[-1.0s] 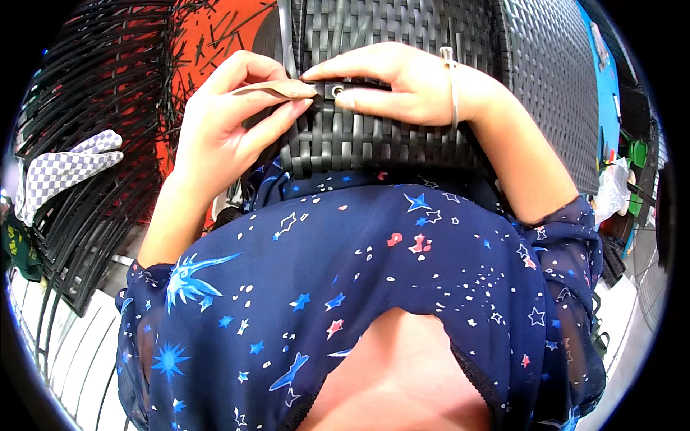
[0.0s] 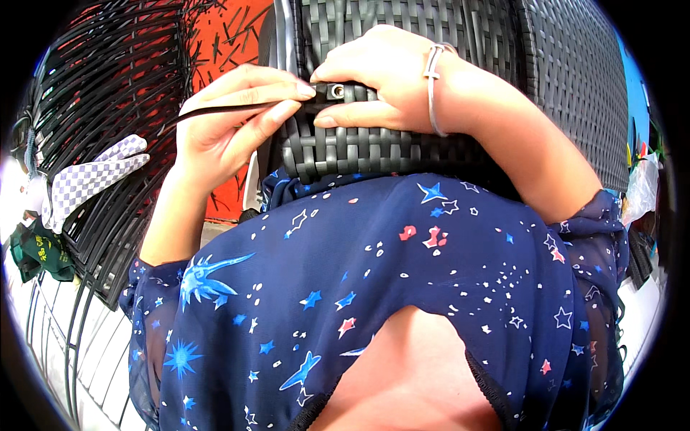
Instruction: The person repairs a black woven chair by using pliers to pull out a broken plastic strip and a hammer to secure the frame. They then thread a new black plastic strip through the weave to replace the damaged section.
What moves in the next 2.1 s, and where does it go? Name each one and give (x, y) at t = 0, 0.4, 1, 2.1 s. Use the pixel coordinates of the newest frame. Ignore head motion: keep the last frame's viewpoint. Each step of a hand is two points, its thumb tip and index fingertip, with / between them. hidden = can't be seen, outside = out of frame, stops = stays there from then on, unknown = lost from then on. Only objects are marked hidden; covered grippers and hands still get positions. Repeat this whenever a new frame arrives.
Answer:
black plastic strip: (237, 107) (276, 61) (270, 13) (326, 65)
left hand: (291, 105)/(304, 89) (283, 129)/(304, 115) (317, 56)/(295, 69) (335, 43)/(306, 63)
right hand: (328, 125)/(328, 80) (327, 121)/(322, 82) (332, 119)/(338, 82) (358, 116)/(337, 65)

